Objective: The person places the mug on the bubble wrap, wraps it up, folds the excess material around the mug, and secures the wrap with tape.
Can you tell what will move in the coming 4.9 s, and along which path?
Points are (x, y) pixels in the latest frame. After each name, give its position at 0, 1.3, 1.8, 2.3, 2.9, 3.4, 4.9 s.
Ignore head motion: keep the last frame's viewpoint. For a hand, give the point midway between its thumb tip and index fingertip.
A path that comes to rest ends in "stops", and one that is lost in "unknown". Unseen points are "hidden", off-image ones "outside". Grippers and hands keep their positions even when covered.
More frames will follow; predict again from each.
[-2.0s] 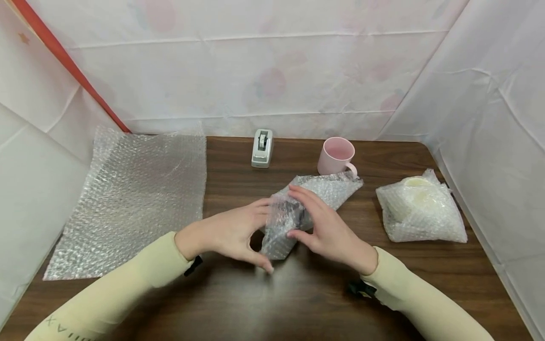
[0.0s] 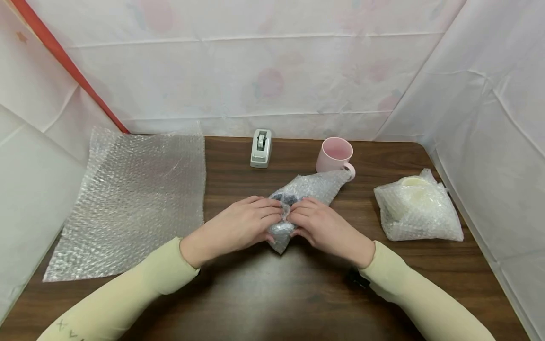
bubble wrap sheet: (298, 204) (299, 206) (300, 204) (294, 211) (289, 214) (288, 216) (283, 216)
left hand: (271, 230) (269, 235) (268, 235) (268, 236) (272, 223) (273, 229) (251, 150)
right hand: (282, 230) (327, 200) (308, 184) (295, 189) (289, 211) (288, 215) (289, 225)

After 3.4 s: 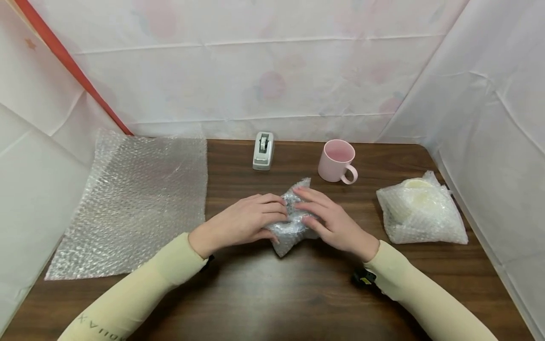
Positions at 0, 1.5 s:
left hand: (275, 231) (252, 152)

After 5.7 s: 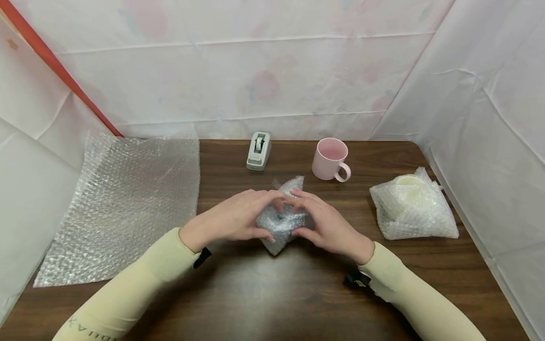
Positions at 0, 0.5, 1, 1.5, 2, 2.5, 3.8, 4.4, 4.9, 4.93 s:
piece of clear tape: (278, 186) (288, 198) (290, 195) (294, 192) (300, 196) (294, 211) (295, 219) hidden hidden hidden
right hand: (285, 221) (282, 202) (290, 206) (295, 204) (300, 196) (288, 213) (294, 222) (284, 219) (285, 224) (285, 224)

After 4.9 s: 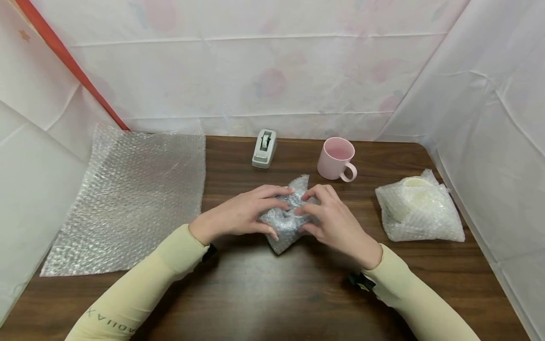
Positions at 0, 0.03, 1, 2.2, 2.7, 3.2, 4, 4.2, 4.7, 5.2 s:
dark blue mug: (288, 213) (288, 213) (287, 215) (296, 206) (318, 203) (345, 201) (355, 200) (355, 200) (349, 203) (349, 203)
bubble wrap sheet: (287, 216) (287, 216) (286, 218) (298, 206) (320, 204) (347, 202) (357, 201) (357, 201) (348, 205) (348, 205)
bubble wrap sheet: (135, 198) (135, 198) (135, 198) (135, 198) (136, 198) (140, 202) (187, 239) (211, 247) (241, 245) (242, 243)
left hand: (275, 225) (275, 225) (275, 220) (217, 204) (185, 200) (186, 205) (207, 219) (219, 225) (249, 226) (251, 213)
right hand: (291, 222) (291, 222) (291, 223) (253, 214) (277, 205) (304, 203) (313, 206) (307, 212) (281, 254) (284, 251)

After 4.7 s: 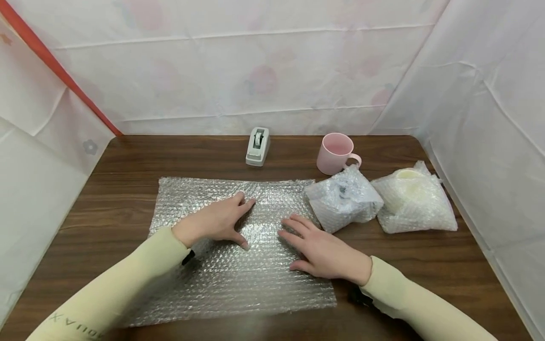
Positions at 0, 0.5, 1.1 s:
bubble wrap sheet: (236, 244) (236, 242) (231, 231)
left hand: (244, 224) (246, 211) (291, 161)
right hand: (277, 251) (280, 248) (277, 238)

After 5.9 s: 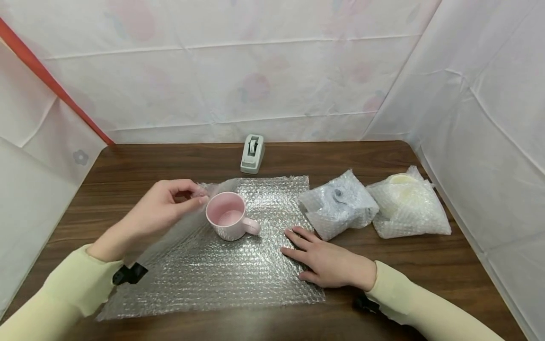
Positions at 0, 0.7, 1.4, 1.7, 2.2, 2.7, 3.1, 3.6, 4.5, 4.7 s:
bubble wrap sheet: (227, 246) (232, 247) (235, 248) (236, 247) (235, 248) (256, 243) (261, 240) (264, 239) (270, 237) (270, 236)
left hand: (198, 202) (215, 228) (191, 225) (165, 232) (175, 239) (192, 219) (194, 198) (206, 205) (223, 231) (224, 231)
right hand: (283, 265) (263, 251) (234, 234) (234, 235) (235, 237) (235, 238) (236, 238) (246, 239) (299, 287) (296, 286)

